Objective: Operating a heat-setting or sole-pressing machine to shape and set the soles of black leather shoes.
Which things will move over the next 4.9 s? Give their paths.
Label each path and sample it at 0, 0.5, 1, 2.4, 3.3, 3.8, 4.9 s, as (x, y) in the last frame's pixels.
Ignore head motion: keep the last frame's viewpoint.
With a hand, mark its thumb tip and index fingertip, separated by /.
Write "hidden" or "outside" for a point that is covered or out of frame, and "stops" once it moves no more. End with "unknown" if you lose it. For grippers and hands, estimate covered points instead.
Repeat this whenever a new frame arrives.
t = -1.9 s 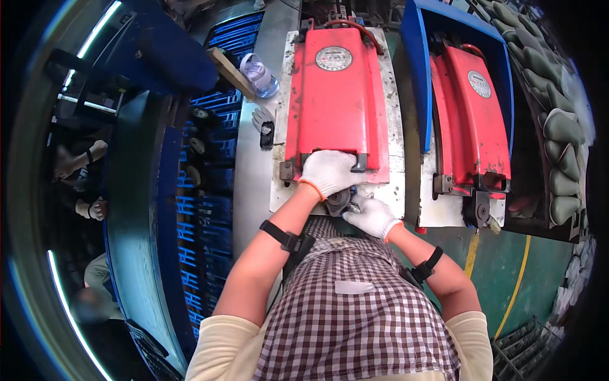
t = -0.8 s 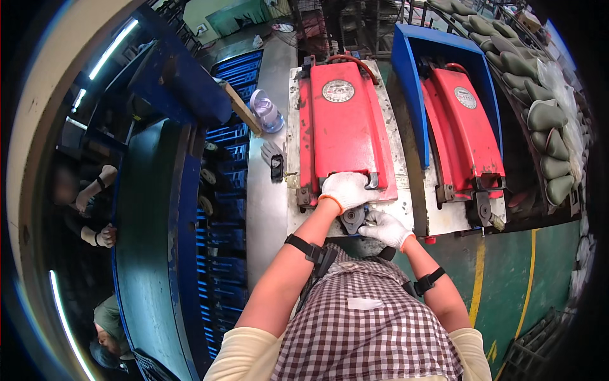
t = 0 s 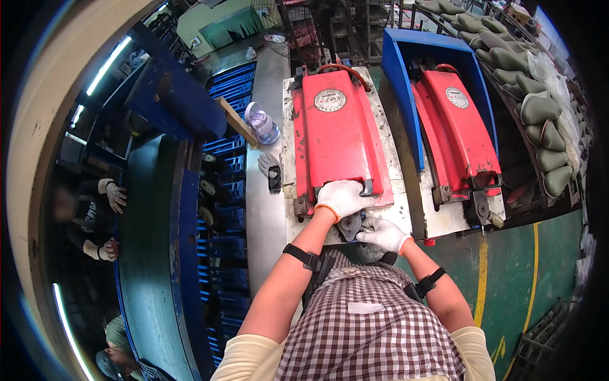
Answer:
red press lid with round badge: (337, 142) (337, 142) (337, 143) (351, 111) (337, 95) stops
metal latch with brass handle: (354, 226) (354, 226) (354, 226) (350, 241) stops
black leather shoe on last: hidden hidden hidden hidden (344, 216) (336, 252) (314, 243)
left hand: (376, 203)/(355, 198) (375, 202)/(356, 197) (377, 203)/(355, 197) (334, 138)/(327, 104) (276, 189)/(288, 177) (297, 226)/(291, 200) (262, 224)/(262, 220)
right hand: (358, 237)/(360, 226) (358, 237)/(359, 227) (358, 237)/(359, 231) (350, 183)/(359, 167) (388, 223)/(373, 209) (372, 256)/(355, 252) (330, 247)/(305, 257)

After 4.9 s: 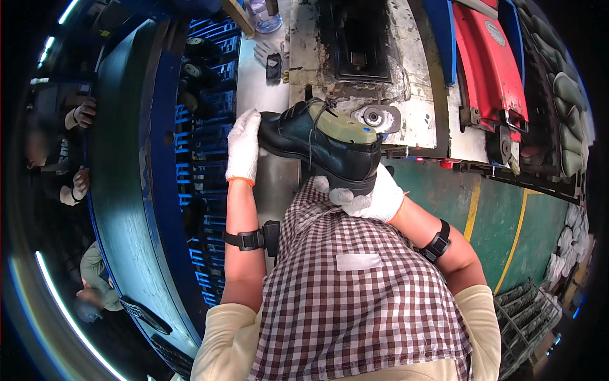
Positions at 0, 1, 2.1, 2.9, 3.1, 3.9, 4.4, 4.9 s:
red press lid with round badge: outside outside outside outside outside outside outside (382, 16)
black leather shoe on last: (319, 143) (278, 141) (197, 131) (197, 131) (197, 131) (197, 131) hidden hidden
black leather shoe on last: hidden hidden (194, 208) (205, 209) (213, 203) (369, 28) (364, 29) (382, 43)
left hand: (257, 115)/(257, 112) (262, 164)/(274, 142) (202, 167)/(200, 176) (192, 210)/(196, 206) (202, 216)/(213, 200) (310, 70)/(273, 35) unknown
right hand: (351, 145)/(319, 154) (303, 146)/(301, 149) (361, 120)/(356, 110) (367, 117)/(363, 110) (362, 118)/(360, 110) (367, 36)/(372, 24) (348, 49)/(359, 32) (413, 114)/(414, 108)

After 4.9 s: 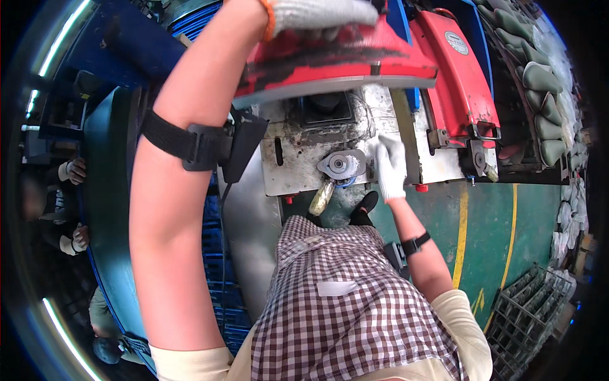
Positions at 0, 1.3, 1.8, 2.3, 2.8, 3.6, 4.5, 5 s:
red press lid with round badge: (333, 57) (313, 76) (318, 78) stops
red press lid with blue hood: (460, 78) (460, 78) (460, 78) (451, 71) (473, 51) (469, 12) stops
dark latch with brass handle: (481, 162) (481, 162) (467, 164) (469, 167) (469, 169) stops
black leather shoe on last: hidden hidden hidden hidden hidden (442, 119) (307, 183) (292, 198)
left hand: (377, 20)/(344, 37) (355, 132)/(340, 131) (436, 148)/(443, 134) (457, 143)/(471, 124) (501, 107)/(510, 68) (404, 91)/(377, 63) (239, 138)/(273, 130) (221, 159)/(252, 141)
right hand: (380, 147)/(381, 140) (419, 167)/(409, 167) (486, 164)/(484, 164) (454, 188)/(464, 181) (457, 125)/(464, 116) (466, 132)/(456, 120) (352, 163)/(323, 174) (339, 182)/(318, 195)

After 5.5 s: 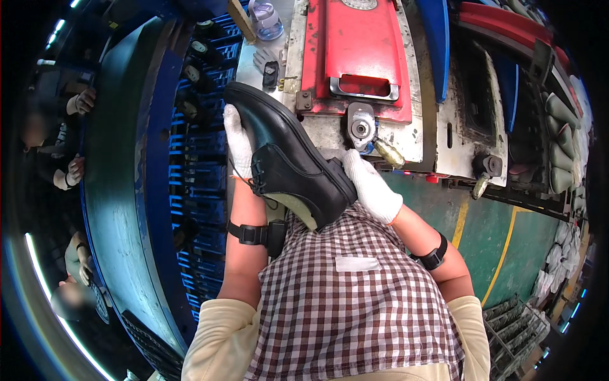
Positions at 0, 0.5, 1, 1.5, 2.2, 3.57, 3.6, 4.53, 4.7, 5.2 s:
black leather shoe on last: (290, 157) (284, 165) (251, 170) (249, 182) (246, 174) (278, 147) (273, 145) (195, 151) (203, 150) (203, 150)
left hand: (221, 108)/(253, 89) (224, 119)/(246, 111) (173, 146)/(198, 107) (167, 131)/(191, 126) (179, 121)/(199, 115) (215, 138)/(250, 123) (216, 144)/(254, 127) (193, 153)/(176, 155) (193, 169)/(182, 171) (177, 219)/(184, 216)
right hand: (344, 152)/(320, 164) (336, 145)/(299, 159) (319, 180)/(294, 167) (330, 181)/(314, 162) (313, 206)/(314, 150) (316, 141)/(288, 155) (316, 135)/(290, 151) (361, 169)/(355, 158) (364, 170)/(357, 160) (357, 181)/(351, 173)

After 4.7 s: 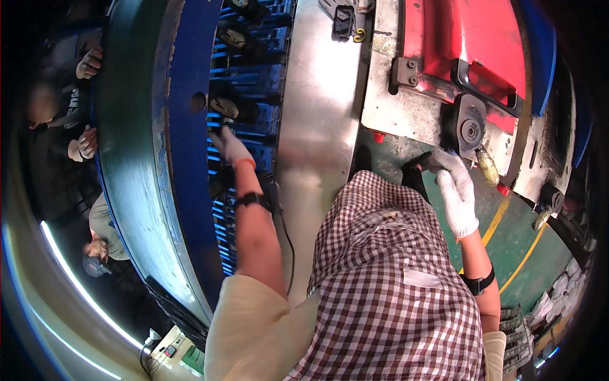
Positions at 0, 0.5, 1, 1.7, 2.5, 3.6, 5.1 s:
red press lid with round badge: (471, 43) (471, 43) (471, 43) (471, 43) (471, 43) (471, 43) outside
metal latch with brass handle: (475, 139) (475, 139) (475, 139) (475, 139) (475, 139) hidden (451, 141)
dark latch with brass handle: (551, 204) (551, 204) (551, 204) (551, 204) (551, 204) (541, 208) (561, 218)
black leather shoe on last: (223, 180) (225, 177) (270, 179) (575, 161) (573, 107) hidden hidden
left hand: (223, 126)/(210, 127) (205, 177)/(214, 173) (259, 192)/(258, 180) unknown
right hand: (441, 173)/(435, 155) (427, 179)/(421, 164) (423, 180)/(414, 167) (574, 193)/(579, 163) (560, 123)/(568, 107) (524, 226)/(514, 216) (435, 147)/(434, 131)

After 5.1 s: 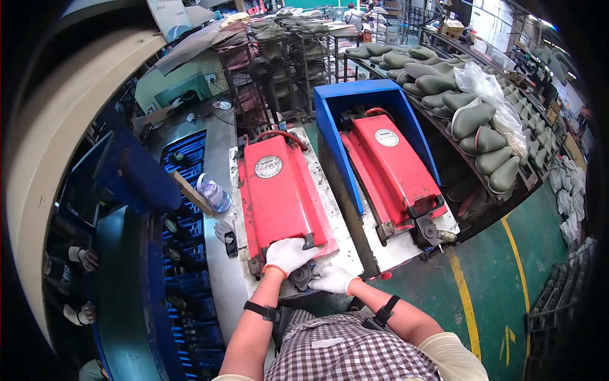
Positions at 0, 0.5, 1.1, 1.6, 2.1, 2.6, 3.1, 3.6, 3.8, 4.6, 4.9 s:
red press lid with round badge: (282, 198) (278, 202) (275, 202) (277, 203) (277, 202) (275, 203) (274, 205) (272, 204) (273, 207) (256, 180) (249, 150)
metal latch with brass handle: (304, 277) (301, 277) (301, 277) (302, 279) (304, 282) (300, 279) (301, 279) (295, 282) (294, 287) (279, 280) (279, 280)
left hand: (319, 251)/(301, 251) (320, 251)/(303, 250) (319, 251)/(302, 249) (318, 249)/(302, 246) (319, 250)/(302, 247) (319, 250)/(304, 247) (322, 251)/(305, 249) (321, 250)/(306, 249) (323, 250)/(309, 249) (275, 187)/(258, 155) (255, 192)/(241, 157)
right hand: (310, 284)/(313, 277) (314, 284)/(315, 275) (313, 284)/(312, 273) (310, 281)/(309, 275) (309, 282)/(313, 274) (314, 280)/(316, 273) (315, 281)/(317, 274) (308, 283)/(313, 296) (294, 299)/(306, 316) (284, 229)/(297, 205) (285, 218)/(292, 194)

